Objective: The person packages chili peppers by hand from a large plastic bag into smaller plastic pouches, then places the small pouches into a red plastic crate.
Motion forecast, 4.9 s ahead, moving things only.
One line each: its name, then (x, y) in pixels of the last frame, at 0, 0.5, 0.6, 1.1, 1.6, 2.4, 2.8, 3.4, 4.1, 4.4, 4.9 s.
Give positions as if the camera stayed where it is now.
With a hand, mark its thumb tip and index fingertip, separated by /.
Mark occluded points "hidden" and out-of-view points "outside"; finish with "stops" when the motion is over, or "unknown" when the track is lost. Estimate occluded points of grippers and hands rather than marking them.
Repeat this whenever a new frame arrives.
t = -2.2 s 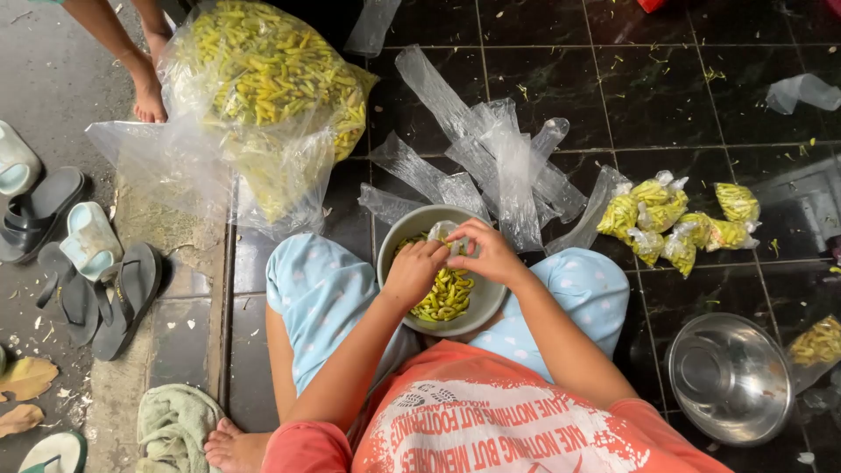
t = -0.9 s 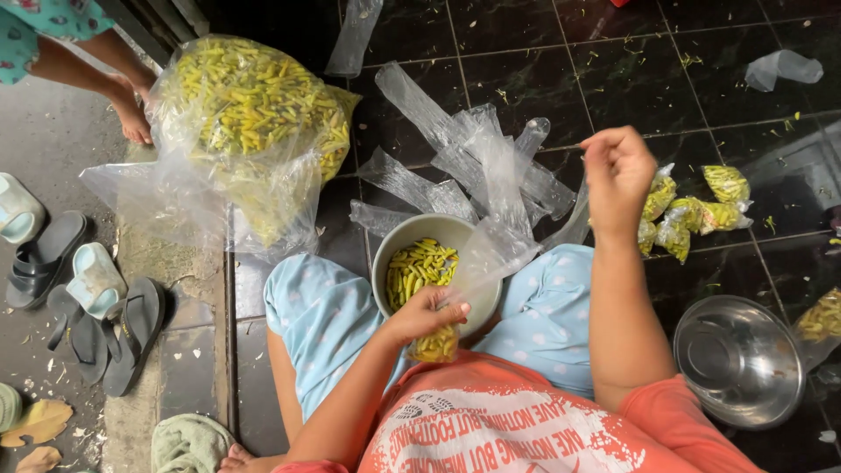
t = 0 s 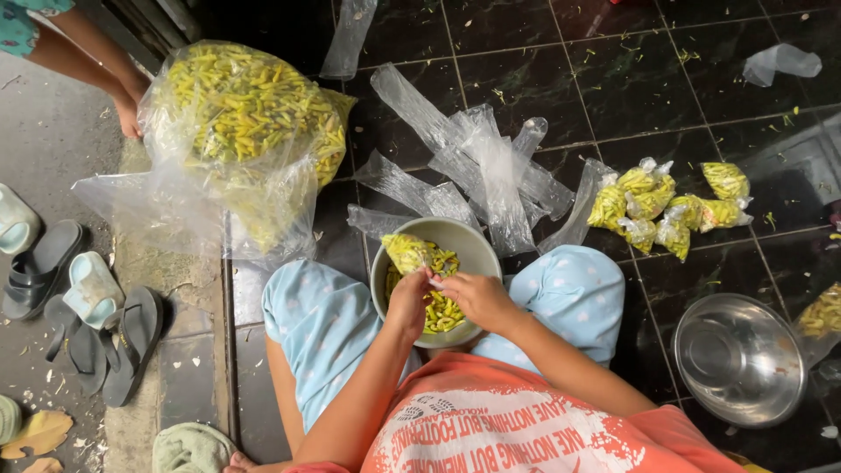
small plastic pouch of chilies: (411, 255) (457, 251) (466, 278) (469, 276) (479, 299) (480, 293) (469, 300) (486, 266) (644, 207) (655, 268) (655, 268)
narrow clear plastic pouch: (498, 180) (498, 180) (498, 180) (498, 180) (498, 180) (498, 180) (498, 180) (498, 180) (498, 180) (503, 181) (408, 259)
left hand: (422, 269)/(430, 276) (453, 278)/(447, 271) (454, 283)/(448, 276) (458, 291)/(467, 291) (469, 292)/(476, 283) (472, 275)/(470, 252) (456, 278)/(459, 268) (478, 279)/(479, 286) (410, 264)/(408, 266) (427, 285)/(424, 286) (427, 257)/(427, 248)
right hand: (443, 295)/(443, 291) (456, 271)/(460, 267) (461, 278)/(465, 275) (462, 271)/(472, 260) (471, 267)/(470, 274) (476, 272)/(475, 264) (467, 281)/(460, 284) (481, 265)/(464, 256) (630, 204)/(649, 193) (495, 243)/(484, 237) (457, 339)/(451, 338)

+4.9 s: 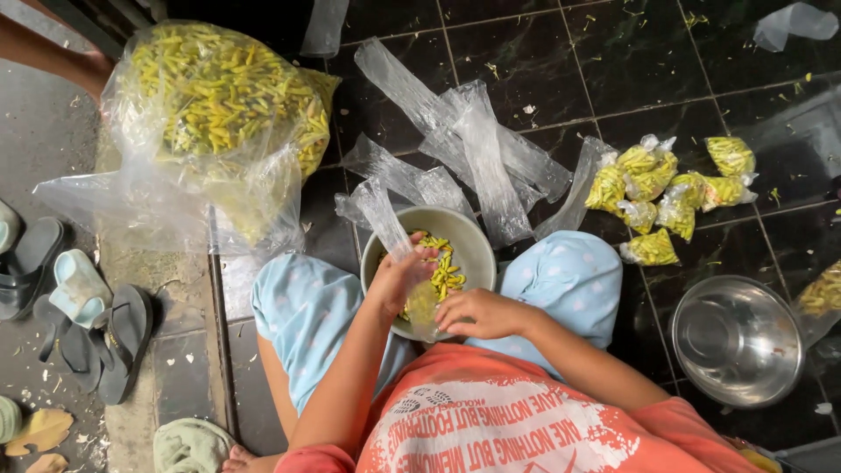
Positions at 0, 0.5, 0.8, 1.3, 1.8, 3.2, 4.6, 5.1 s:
narrow clear plastic pouch: (398, 250) (459, 223) (425, 226) (427, 265) (418, 258) (406, 276) (380, 259) (379, 266)
left hand: (419, 246)/(419, 236) (465, 277)/(426, 209) (437, 253)/(437, 260) (405, 253)/(405, 247) (427, 270)/(429, 267) (422, 268)/(409, 259) (386, 287)/(392, 277) (403, 281)/(398, 279)
right hand: (449, 330)/(444, 329) (475, 216)/(480, 205) (453, 242)/(452, 224) (429, 279)/(430, 263) (439, 265)/(440, 248) (439, 271)/(429, 267) (419, 306)/(433, 269) (444, 264)/(442, 256)

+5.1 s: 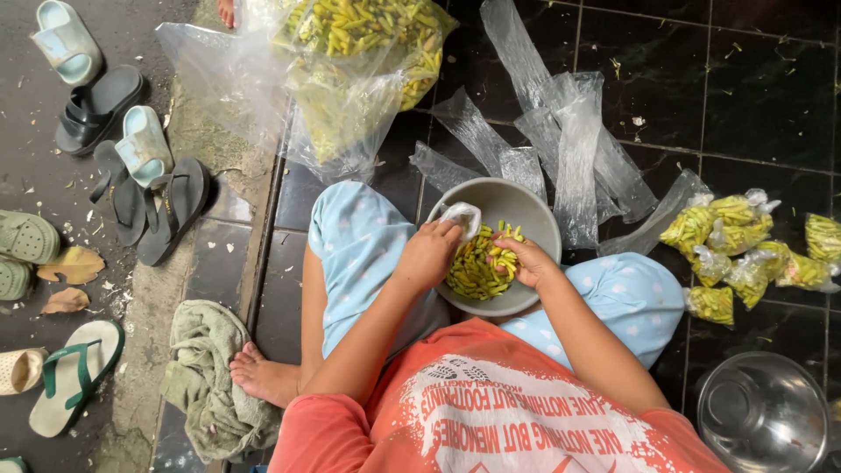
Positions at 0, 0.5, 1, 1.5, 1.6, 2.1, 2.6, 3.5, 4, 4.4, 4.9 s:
narrow clear plastic pouch: (461, 219) (465, 222) (488, 233) (492, 231) (494, 230) (488, 227) (485, 233) (471, 216) (475, 225) (489, 233) (489, 237)
handful of green chilies: (505, 252) (512, 246) (526, 219) (508, 238) (509, 236) (496, 233) hidden hidden hidden hidden hidden
left hand: (460, 244)/(455, 241) (466, 244)/(465, 234) (489, 256)/(488, 248) (498, 257)/(496, 257) (499, 257)/(497, 259) (492, 257)/(494, 257) (485, 260)/(485, 258) (477, 233)/(476, 234) (475, 245)/(469, 238) (490, 258)/(487, 255) (491, 262)/(490, 259)
right hand: (496, 242)/(494, 234) (512, 220)/(505, 226) (532, 202)/(519, 193) (522, 213)/(513, 217) (527, 213)/(512, 221) (496, 224)/(494, 206) (496, 243)/(499, 217) (468, 266)/(495, 235) (501, 262)/(503, 235) (503, 238)/(505, 215) (504, 247)/(488, 221)

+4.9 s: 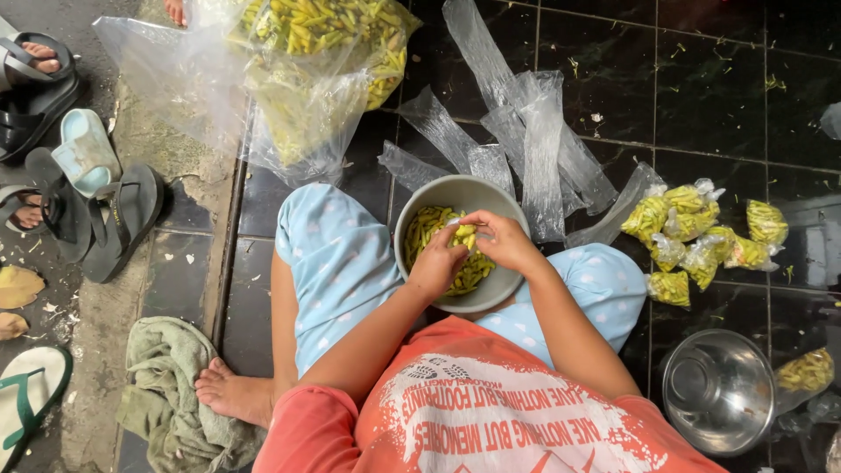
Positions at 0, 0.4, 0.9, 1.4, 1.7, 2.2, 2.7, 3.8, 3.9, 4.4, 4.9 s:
narrow clear plastic pouch: (463, 234) (465, 237) (465, 236) (457, 211) (450, 223) (459, 227) (460, 231) (457, 223) stops
left hand: (466, 258)/(465, 255) (469, 258)/(468, 256) (466, 263)/(463, 259) (462, 233)/(459, 231) (450, 237)/(446, 240) (463, 253)/(464, 248) (461, 252)/(462, 249) (454, 239)/(451, 240) (457, 239)/(452, 238) (459, 240)/(458, 238) (460, 245)/(460, 244)
right hand: (478, 243)/(462, 218) (464, 237)/(472, 216) (472, 246)/(470, 228) (440, 274)/(461, 239) (454, 272)/(455, 249) (465, 227)/(471, 208) (478, 241)/(461, 216) (452, 292)/(459, 254) (445, 292)/(450, 253) (479, 245)/(476, 235) (467, 238)/(455, 211)

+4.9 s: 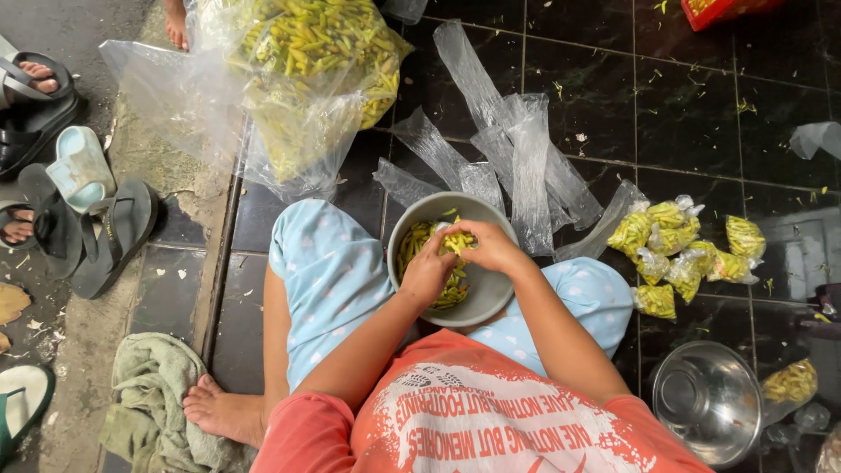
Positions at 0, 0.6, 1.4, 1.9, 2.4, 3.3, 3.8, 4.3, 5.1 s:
narrow clear plastic pouch: (452, 240) (450, 243) (463, 218) (456, 222) (457, 229) (456, 227) (452, 228) (453, 234) (452, 248)
left hand: (454, 262)/(454, 261) (455, 265)/(458, 260) (461, 234)/(455, 231) (453, 247)/(451, 240) (456, 250)/(457, 246) (454, 250)/(454, 247) (450, 248)/(450, 248) (448, 249)/(453, 250) (461, 233)/(452, 231)
right hand: (461, 255)/(449, 229) (459, 242)/(469, 216) (438, 288)/(451, 257) (484, 247)/(480, 233) (477, 230)/(467, 222) (471, 238)/(457, 208) (465, 237)/(459, 235) (452, 238)/(453, 236) (467, 248)/(473, 237)

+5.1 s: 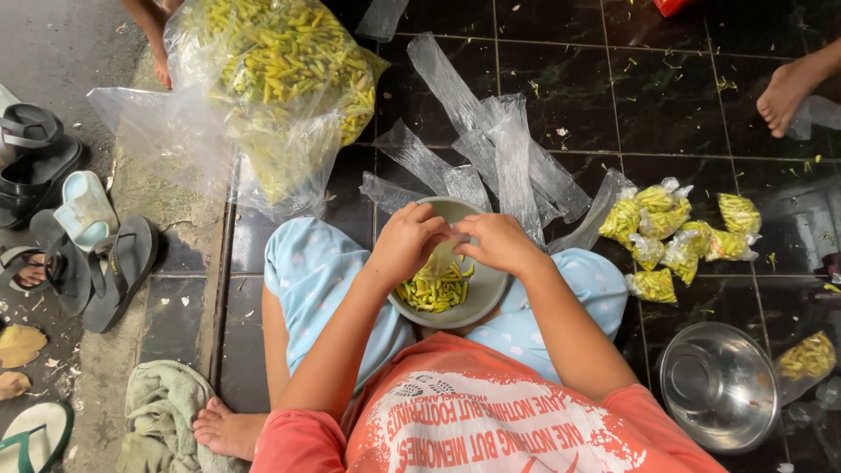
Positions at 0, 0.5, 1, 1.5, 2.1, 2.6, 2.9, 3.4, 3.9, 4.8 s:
narrow clear plastic pouch: (440, 254) (460, 255) (484, 307) (502, 305) (472, 305) (450, 232) (495, 237) (500, 267) (482, 310) (498, 305)
left hand: (447, 238)/(438, 237) (488, 283)/(484, 258) (496, 307)/(505, 314) (497, 304)/(487, 323) (463, 306)/(474, 302) (434, 253)/(443, 260) (485, 252)/(476, 249) (495, 270)/(501, 269) (480, 299)/(486, 296) (499, 300)/(491, 299)
right hand: (456, 252)/(461, 240) (453, 279)/(465, 253) (517, 257)/(494, 248) (579, 231)/(568, 229) (483, 309)/(493, 305) (480, 279)/(480, 278) (495, 250)/(500, 248) (490, 256)/(498, 244) (478, 304)/(481, 296) (498, 297)/(487, 301)

